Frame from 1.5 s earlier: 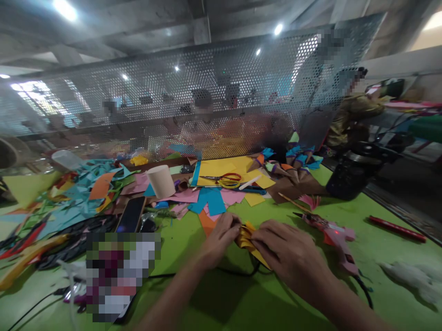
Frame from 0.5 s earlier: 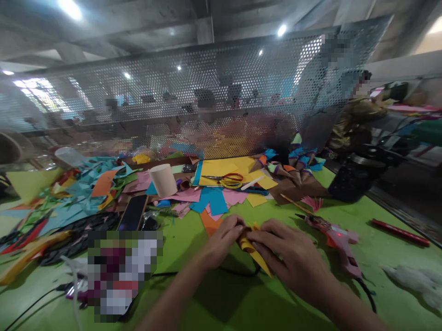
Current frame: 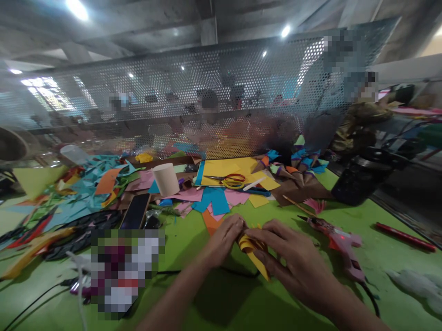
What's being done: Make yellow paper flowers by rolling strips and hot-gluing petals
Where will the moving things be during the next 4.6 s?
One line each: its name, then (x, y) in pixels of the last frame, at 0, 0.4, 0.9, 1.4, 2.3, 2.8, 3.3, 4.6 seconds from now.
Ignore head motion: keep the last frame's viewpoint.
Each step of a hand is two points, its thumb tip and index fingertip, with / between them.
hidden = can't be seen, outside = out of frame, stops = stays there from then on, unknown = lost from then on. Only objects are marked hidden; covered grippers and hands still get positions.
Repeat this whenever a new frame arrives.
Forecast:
yellow paper flower: (251, 246) (254, 250) (250, 252) (249, 252) (244, 253) (242, 257) (242, 256) (241, 261)
pink hot glue gun: (340, 240) (340, 240) (340, 240) (336, 235) (291, 261) (284, 273) (285, 274) (281, 275)
right hand: (257, 250)/(246, 236) (319, 229)/(314, 225) (336, 240)/(351, 251) (337, 244)/(346, 238) (286, 263)/(285, 263) (286, 266)/(282, 268) (298, 261)/(294, 274) (294, 263)/(292, 277)

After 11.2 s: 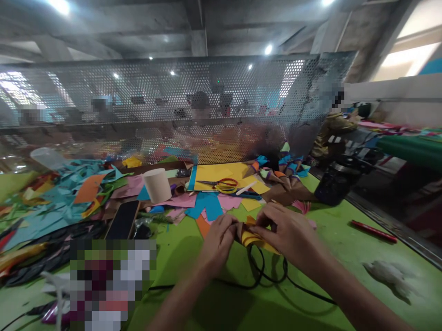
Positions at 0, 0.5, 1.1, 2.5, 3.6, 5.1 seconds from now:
yellow paper flower: (251, 234) (250, 233) (249, 234) (246, 237) (246, 239) (249, 244)
right hand: (254, 227)/(261, 227) (255, 224)/(256, 228) (254, 228)/(253, 231) (254, 231)/(254, 238) (254, 235)/(250, 239) (254, 235)/(250, 242)

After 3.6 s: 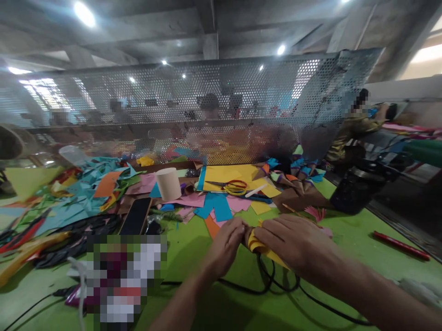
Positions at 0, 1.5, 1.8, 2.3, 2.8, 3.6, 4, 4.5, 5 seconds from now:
yellow paper flower: (256, 243) (259, 248) (260, 249) (260, 251) (260, 252) (259, 252) (259, 252) (254, 232) (253, 232)
left hand: (243, 225)/(246, 237) (247, 228)/(249, 241) (248, 228)/(248, 244) (249, 229)/(246, 246) (250, 229)/(254, 249) (251, 231)/(253, 249) (246, 226)/(250, 241) (237, 219)/(242, 232) (237, 218)/(240, 231)
right hand: (266, 239)/(260, 242) (265, 238)/(261, 245) (265, 241)/(259, 246) (264, 239)/(261, 243) (265, 238)/(264, 247) (264, 237)/(262, 246) (256, 242)/(248, 237) (267, 235)/(257, 229) (258, 236)/(248, 230)

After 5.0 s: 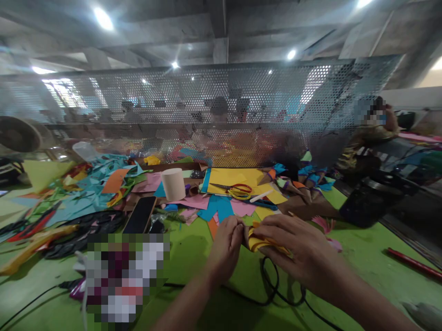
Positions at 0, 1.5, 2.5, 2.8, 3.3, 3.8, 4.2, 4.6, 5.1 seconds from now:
yellow paper flower: (258, 240) (263, 252) (263, 254) (263, 255) (263, 257) (263, 256) (263, 257) stops
left hand: (241, 224)/(244, 237) (246, 232)/(250, 241) (247, 231)/(250, 240) (248, 231)/(252, 241) (247, 232)/(250, 241) (249, 232)/(251, 243) (252, 235)/(253, 244) (261, 242)/(253, 244) (256, 241)/(251, 244)
right hand: (263, 244)/(253, 237) (269, 238)/(271, 242) (270, 243)/(271, 254) (270, 244)/(273, 258) (269, 247)/(273, 257) (265, 244)/(269, 253) (265, 248)/(269, 256) (266, 252)/(266, 256) (263, 243)/(263, 249)

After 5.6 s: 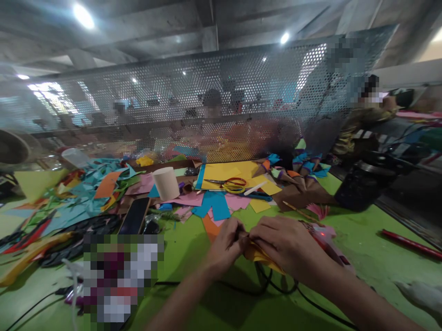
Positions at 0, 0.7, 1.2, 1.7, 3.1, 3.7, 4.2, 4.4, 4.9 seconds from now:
yellow paper flower: (256, 252) (255, 251) (256, 251) (252, 244) (250, 242) (249, 242) (233, 231) (237, 234) (242, 237)
left hand: (247, 234)/(244, 237) (246, 237)/(245, 235) (242, 234)/(242, 235) (240, 229)/(237, 230) (235, 229)/(235, 226) (236, 227)/(235, 228) (229, 220)/(236, 225) (234, 223)/(238, 225) (238, 223)/(238, 228)
right hand: (255, 238)/(254, 242) (256, 239)/(255, 245) (253, 236)/(250, 234) (256, 236)/(254, 238) (258, 231)/(254, 235) (259, 231)/(249, 231) (257, 232)/(243, 219) (254, 238)/(244, 227) (251, 240)/(248, 238)

